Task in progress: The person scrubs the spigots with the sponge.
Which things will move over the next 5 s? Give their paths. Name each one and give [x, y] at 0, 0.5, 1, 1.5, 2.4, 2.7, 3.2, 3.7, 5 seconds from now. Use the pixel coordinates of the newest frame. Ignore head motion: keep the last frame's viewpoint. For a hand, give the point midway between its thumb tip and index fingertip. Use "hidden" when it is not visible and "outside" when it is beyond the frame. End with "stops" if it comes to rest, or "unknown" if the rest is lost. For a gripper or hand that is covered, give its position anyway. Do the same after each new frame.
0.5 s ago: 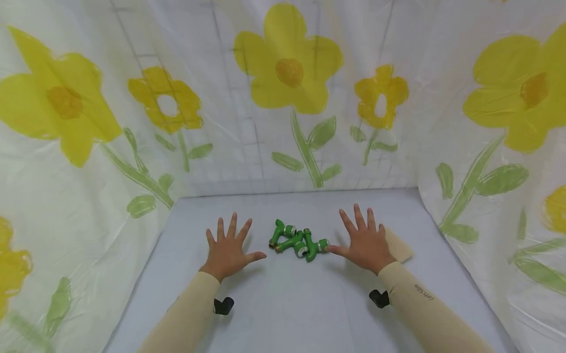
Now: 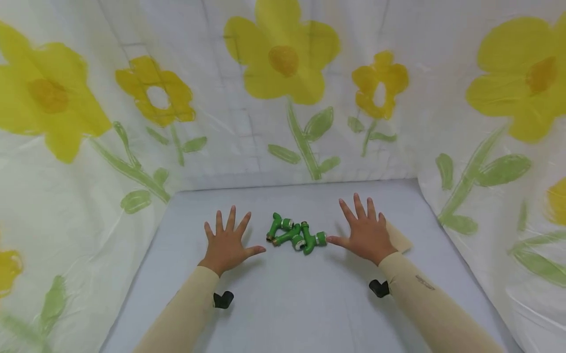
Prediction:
beige sponge: [397, 238] [397, 238] [379, 227] [381, 224] [385, 220] [380, 220] [368, 216] [305, 220] [289, 225]
green spigot: [278, 225] [278, 225] [278, 225] [278, 225] [290, 226] [274, 213] [268, 196] [299, 203] [301, 206]
right hand: [332, 219] [380, 195] [375, 221] [380, 219] [381, 217] [377, 217] [362, 212] [298, 222] [288, 227]

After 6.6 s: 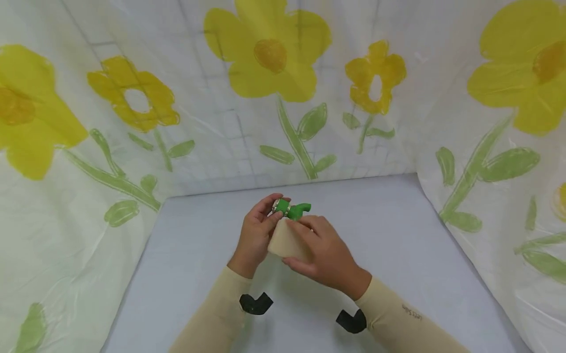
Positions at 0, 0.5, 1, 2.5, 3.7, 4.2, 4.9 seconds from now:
beige sponge: [286, 240] hidden hidden [299, 208] [311, 201] [309, 199] [306, 212]
green spigot: [293, 210] [291, 211] [290, 210] [283, 221] [285, 215] [285, 212] [283, 211]
left hand: [280, 205] [277, 206] [277, 204] [274, 214] [275, 215] [279, 218] [280, 219]

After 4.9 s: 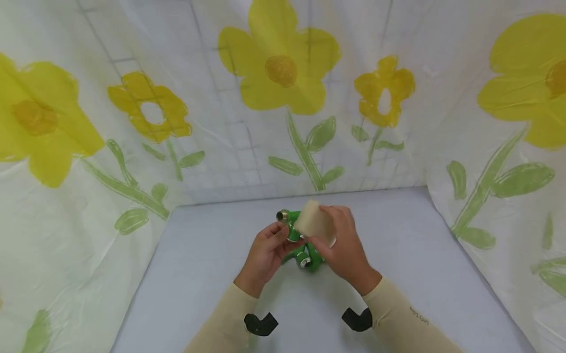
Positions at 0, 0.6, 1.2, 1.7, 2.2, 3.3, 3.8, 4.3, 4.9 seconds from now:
beige sponge: [314, 223] [299, 231] [304, 230] [314, 225] [315, 224] [316, 215] [319, 216] [311, 226] [301, 248]
green spigot: [291, 222] [301, 210] [291, 212] [293, 219] [292, 219] [303, 238] [303, 237] [300, 245] [292, 225]
left hand: [288, 230] [297, 232] [292, 233] [289, 232] [289, 231] [298, 234] [301, 240] [302, 246] [283, 231]
right hand: [308, 224] [300, 234] [303, 231] [310, 227] [311, 226] [312, 219] [317, 220] [315, 223] [300, 247]

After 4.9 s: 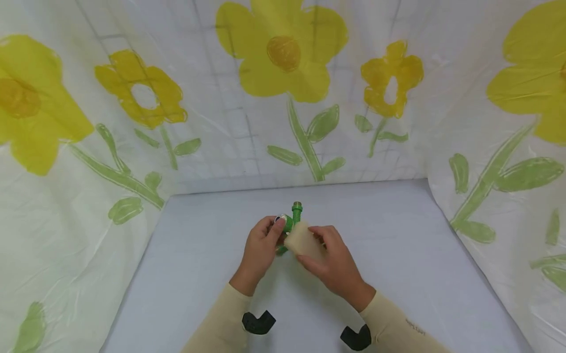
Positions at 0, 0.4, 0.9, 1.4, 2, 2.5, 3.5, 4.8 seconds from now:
beige sponge: [302, 241] [300, 237] [318, 227] [308, 231] [319, 222] [304, 234] [310, 228] [315, 227]
green spigot: [293, 218] [287, 217] [288, 217] [292, 218] [295, 229] [292, 256] [294, 249] [305, 250]
left hand: [283, 224] [278, 223] [280, 220] [285, 223] [287, 224] [293, 238] stops
right hand: [301, 240] [302, 239] [317, 231] [314, 232] [315, 225] [302, 235] [306, 228] [309, 229]

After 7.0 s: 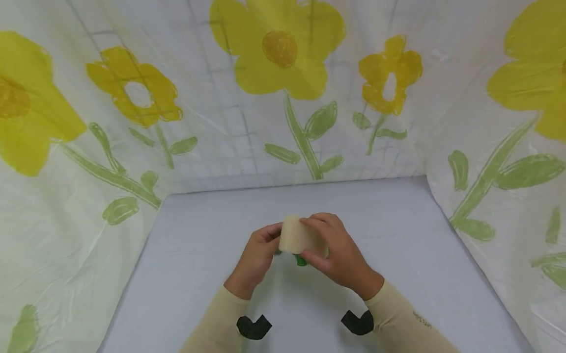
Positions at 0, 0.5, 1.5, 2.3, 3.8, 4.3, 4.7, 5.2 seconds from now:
beige sponge: [300, 236] [300, 235] [333, 222] [333, 229] [354, 227] [356, 228] [352, 232] [335, 237]
green spigot: hidden hidden [247, 220] [215, 234] stops
green spigot: [297, 243] [297, 243] [297, 243] [297, 243] [297, 243] [301, 243] [301, 243] [294, 220]
left hand: [287, 230] [290, 235] [239, 211] [203, 222] [259, 194] [305, 243] [302, 251] [282, 215]
right hand: [301, 235] [302, 236] [331, 225] [330, 232] [352, 225] [352, 228] [348, 231] [329, 236]

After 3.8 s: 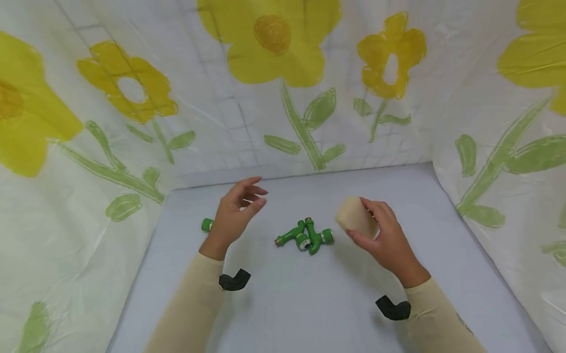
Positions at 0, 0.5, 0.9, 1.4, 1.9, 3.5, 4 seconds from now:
beige sponge: [356, 219] [358, 220] [353, 224] [336, 229] [318, 218] hidden hidden
green spigot: [294, 235] [301, 237] [302, 236] [291, 213] [300, 229] [293, 212] [291, 211]
left hand: [258, 188] [306, 235] [305, 244] [282, 208] [289, 214] [280, 209] [277, 207]
right hand: [353, 217] [354, 220] [349, 223] [330, 228] [311, 221] unknown

